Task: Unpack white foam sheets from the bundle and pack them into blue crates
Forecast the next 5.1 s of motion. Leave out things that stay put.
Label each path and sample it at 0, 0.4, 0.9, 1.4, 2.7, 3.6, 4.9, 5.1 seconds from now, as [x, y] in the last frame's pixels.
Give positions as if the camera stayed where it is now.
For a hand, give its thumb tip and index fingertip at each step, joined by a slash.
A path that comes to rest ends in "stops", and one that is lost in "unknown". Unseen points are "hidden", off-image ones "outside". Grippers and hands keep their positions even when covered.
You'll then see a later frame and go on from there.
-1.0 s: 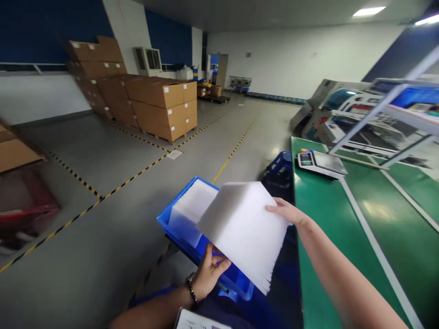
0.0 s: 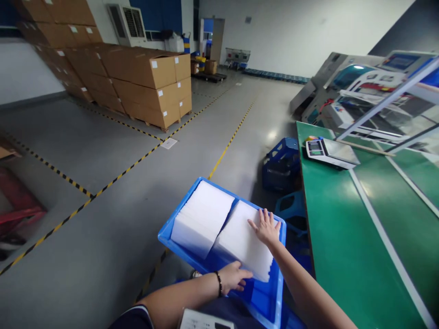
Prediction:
stack of white foam sheets: [247, 239] [249, 249] [245, 241] [245, 240] [248, 240] [248, 242] [248, 248] [248, 248]
left hand: [254, 275]/[249, 269] [253, 300]/[248, 287] [248, 287]/[243, 273] [242, 291]/[241, 280] [234, 278]/[242, 254] [232, 281]/[240, 261] [233, 290]/[247, 256] [235, 290]/[246, 257]
right hand: [250, 219]/[261, 209] [246, 224]/[254, 218] [250, 217]/[257, 210] [240, 236]/[253, 221] [246, 285]/[255, 267] [251, 260]/[264, 249] [254, 245]/[265, 235] [255, 241]/[265, 233]

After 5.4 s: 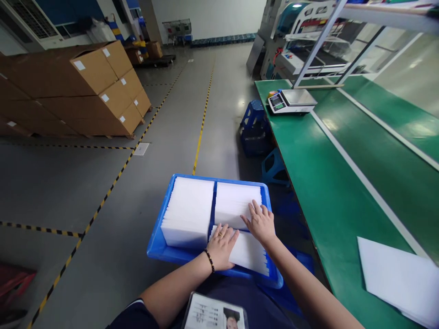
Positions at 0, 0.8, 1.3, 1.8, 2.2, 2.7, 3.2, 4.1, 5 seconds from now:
right hand: [244, 215]/[250, 205] [247, 223]/[251, 214] [247, 224]/[251, 215] [245, 225]/[250, 215] [243, 225]/[247, 216] [237, 205]/[249, 192] stops

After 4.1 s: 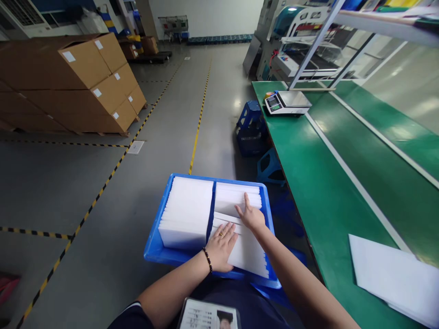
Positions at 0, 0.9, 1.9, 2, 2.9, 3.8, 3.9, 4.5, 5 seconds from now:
right hand: [237, 205]/[248, 194] [238, 206]/[250, 194] [239, 211]/[250, 199] [240, 212]/[249, 200] [242, 216]/[248, 204] stops

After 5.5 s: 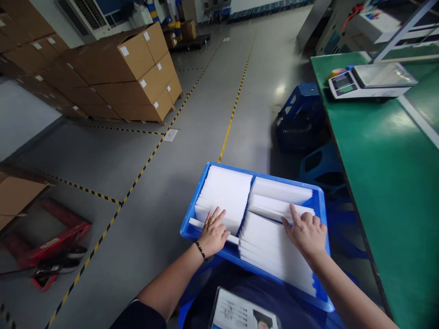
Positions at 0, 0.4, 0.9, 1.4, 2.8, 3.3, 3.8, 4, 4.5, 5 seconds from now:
stack of white foam sheets: [223, 203] [223, 203] [221, 208] [220, 210] [220, 210] [221, 210] [221, 210] [223, 210] [216, 213] [219, 211]
left hand: [228, 233]/[226, 233] [230, 230]/[231, 203] [229, 236]/[231, 210] [229, 213]/[230, 196] [236, 202]/[235, 189] [235, 201]/[234, 182] [233, 202]/[233, 187] [233, 202]/[233, 191] [231, 205]/[231, 192] [232, 206]/[231, 192]

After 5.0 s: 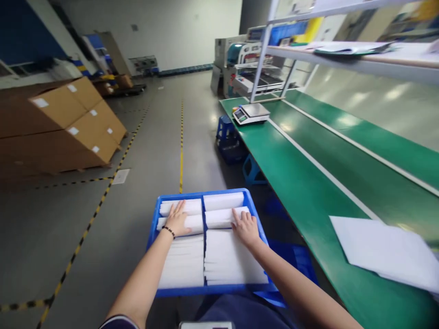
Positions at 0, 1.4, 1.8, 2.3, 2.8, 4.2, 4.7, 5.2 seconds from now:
stack of white foam sheets: [230, 239] [229, 232] [228, 228] [228, 227] [227, 228] [228, 232] stops
stack of white foam sheets: [180, 242] [180, 230] stops
left hand: [190, 231]/[187, 218] [189, 264]/[185, 251] [185, 257]/[184, 238] [223, 269]/[214, 238] [208, 247]/[212, 234] [216, 259]/[216, 238] [216, 262]/[216, 242] [212, 255]/[212, 234]
right hand: [234, 223]/[234, 209] [256, 250]/[249, 241] [251, 261]/[249, 245] [236, 259]/[234, 242] [236, 265]/[237, 248] [230, 242]/[237, 226] [231, 247]/[237, 230] [233, 254]/[239, 236]

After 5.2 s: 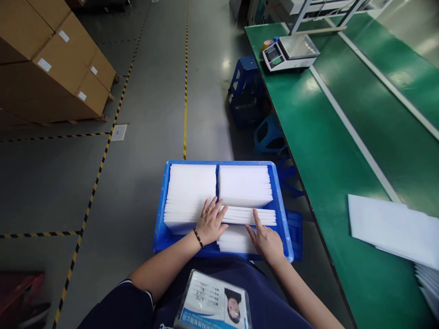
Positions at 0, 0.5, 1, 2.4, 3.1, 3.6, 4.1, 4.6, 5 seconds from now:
left hand: [227, 226]/[229, 207] [231, 231]/[232, 213] [239, 234]/[233, 221] [240, 231]/[232, 220] [239, 230]/[233, 219] unknown
right hand: [249, 226]/[256, 210] [249, 229]/[256, 215] [248, 202]/[258, 188] [249, 211]/[258, 206] [243, 187]/[248, 174] [245, 194]/[249, 180] unknown

